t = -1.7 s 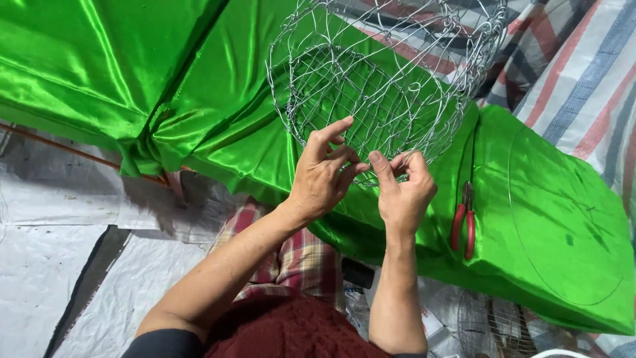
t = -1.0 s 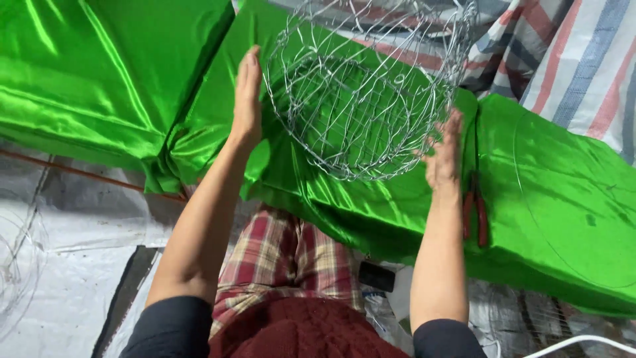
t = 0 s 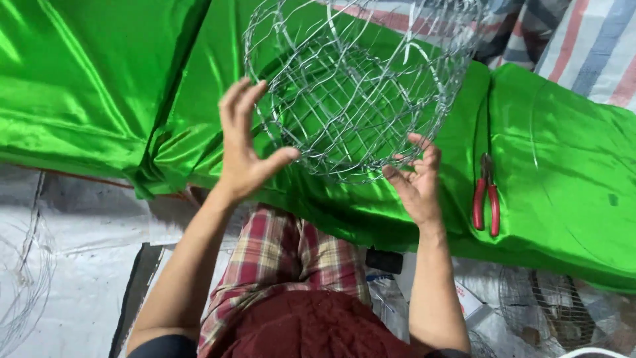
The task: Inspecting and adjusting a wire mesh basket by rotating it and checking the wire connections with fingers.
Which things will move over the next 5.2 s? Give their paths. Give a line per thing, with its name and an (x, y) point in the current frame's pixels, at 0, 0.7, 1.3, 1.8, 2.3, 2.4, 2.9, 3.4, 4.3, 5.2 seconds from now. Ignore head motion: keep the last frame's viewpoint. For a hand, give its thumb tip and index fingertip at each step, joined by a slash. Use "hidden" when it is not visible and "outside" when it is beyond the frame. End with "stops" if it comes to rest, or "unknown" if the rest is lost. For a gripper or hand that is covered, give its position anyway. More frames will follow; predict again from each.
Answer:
wire mesh basket: (356, 82) (363, 84) (359, 81) (360, 84) (367, 77) (366, 76) (362, 85) (374, 66) (363, 76) (376, 66)
left hand: (303, 148)/(261, 76) (287, 151)/(287, 133) (291, 152)/(282, 141) (286, 142)/(281, 137) (283, 128)/(283, 133) (284, 129)/(283, 135) (281, 134)/(285, 127) (266, 31)/(276, 18) (257, 32)/(258, 17) (280, 147)/(257, 133)
right hand: (384, 170)/(413, 136) (381, 165)/(411, 141) (387, 164)/(413, 143) (390, 162)/(413, 143) (392, 163)/(414, 142) (392, 163)/(414, 142) (384, 166)/(411, 146) (464, 112)/(456, 89) (491, 106)/(502, 90) (440, 92)/(488, 69)

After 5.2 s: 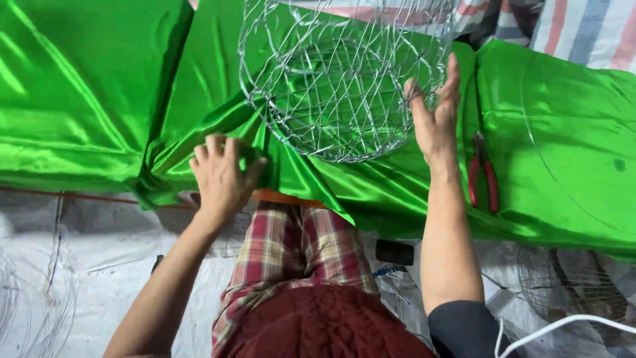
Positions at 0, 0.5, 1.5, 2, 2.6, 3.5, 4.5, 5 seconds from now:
wire mesh basket: (343, 70) (339, 73) (316, 84) (316, 86) (314, 81) (314, 75) (344, 71) (359, 89)
left hand: (264, 158)/(241, 148) (233, 220)/(220, 213) (284, 154)/(285, 154) (279, 148)/(277, 150) (309, 165)/(306, 164) (318, 161)/(305, 172) (230, 53)/(253, 44) (251, 77)/(268, 62)
right hand: (407, 86)/(452, 57) (411, 77)/(434, 71) (321, 172)/(355, 158) (320, 176)/(354, 164) (369, 141)/(397, 122) (354, 143)/(374, 143) (405, 118)/(423, 108) (402, 144)/(424, 121)

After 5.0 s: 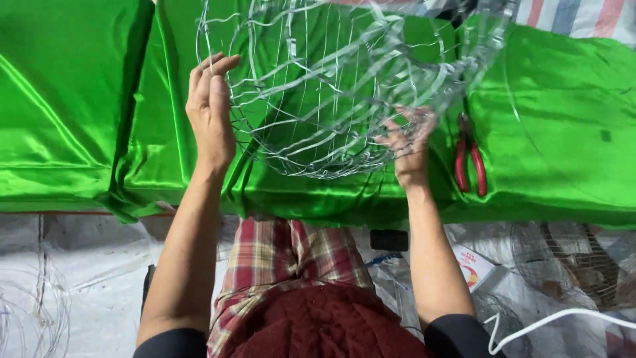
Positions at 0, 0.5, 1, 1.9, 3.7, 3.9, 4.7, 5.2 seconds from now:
wire mesh basket: (343, 80) (381, 68) (343, 66) (310, 78) (302, 63) (316, 64) (302, 76) (306, 76)
left hand: (221, 78)/(240, 59) outside outside (214, 36)/(207, 23) outside outside unknown
right hand: (393, 134)/(415, 108) (393, 144)/(414, 121) (394, 129)/(411, 105) (424, 110)/(439, 94) outside (432, 48)/(423, 16) outside outside

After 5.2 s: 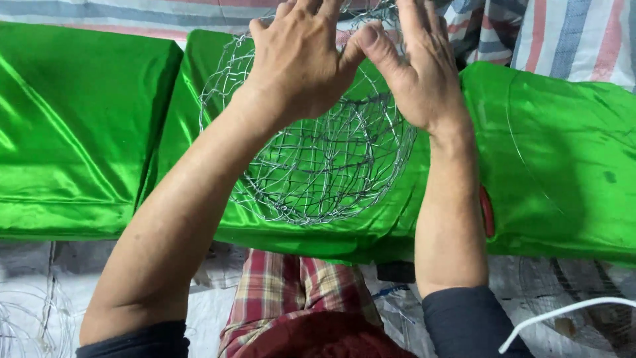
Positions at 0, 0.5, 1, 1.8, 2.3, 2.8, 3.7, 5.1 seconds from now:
wire mesh basket: (313, 114) (316, 112) (304, 107) (293, 107) (301, 108) (303, 104) (328, 104) (329, 112)
right hand: (371, 40)/outside (392, 28)/outside (384, 160)/(403, 119) (353, 178)/(363, 160) (364, 173)/(361, 168) (368, 176)/(378, 157) (396, 172)/(413, 146) (420, 142)/(409, 130)

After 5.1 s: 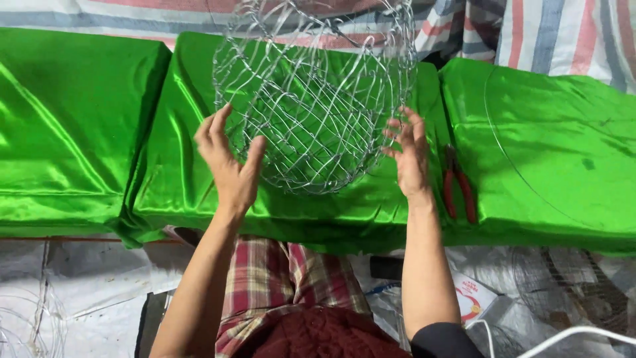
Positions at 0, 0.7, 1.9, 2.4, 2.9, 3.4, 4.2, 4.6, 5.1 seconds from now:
wire mesh basket: (314, 94) (315, 94) (315, 94) (298, 91) (303, 90) (313, 92) stops
left hand: (266, 139)/(230, 107) (257, 120)/(219, 81) (274, 14)/outside unknown
right hand: (409, 123)/(400, 113) (463, 106)/(438, 98) (421, 31)/outside outside (388, 6)/outside (345, 176)/(359, 156) (317, 180)/(333, 170) (323, 176)/(332, 168) (324, 177)/(334, 170)

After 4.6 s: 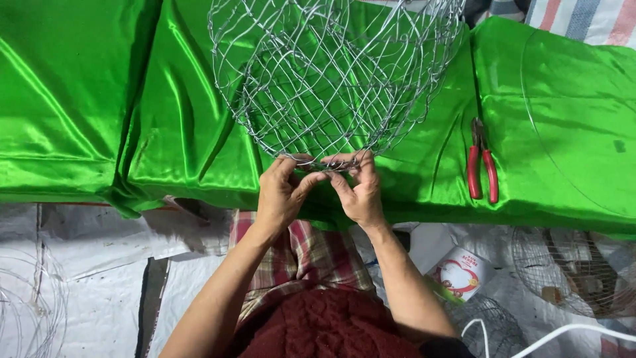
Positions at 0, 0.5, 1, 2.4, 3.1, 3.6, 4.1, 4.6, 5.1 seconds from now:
wire mesh basket: (330, 75) (328, 74) (328, 78) (351, 69) (334, 82) stops
left hand: (323, 174)/(313, 160) (321, 172)/(311, 164) (318, 170)/(309, 158) (241, 81)/(233, 64) (300, 186)/(289, 172) (307, 176)/(307, 170) (306, 170)/(305, 165) (215, 98)/(205, 80) (247, 103)/(211, 51)
right hand: (329, 167)/(340, 160) (330, 168)/(342, 161) (326, 169)/(341, 159) (419, 131)/(415, 111) (346, 179)/(366, 164) (317, 177)/(342, 167) (321, 170)/(341, 162) (434, 109)/(434, 95) (422, 139)/(436, 106)

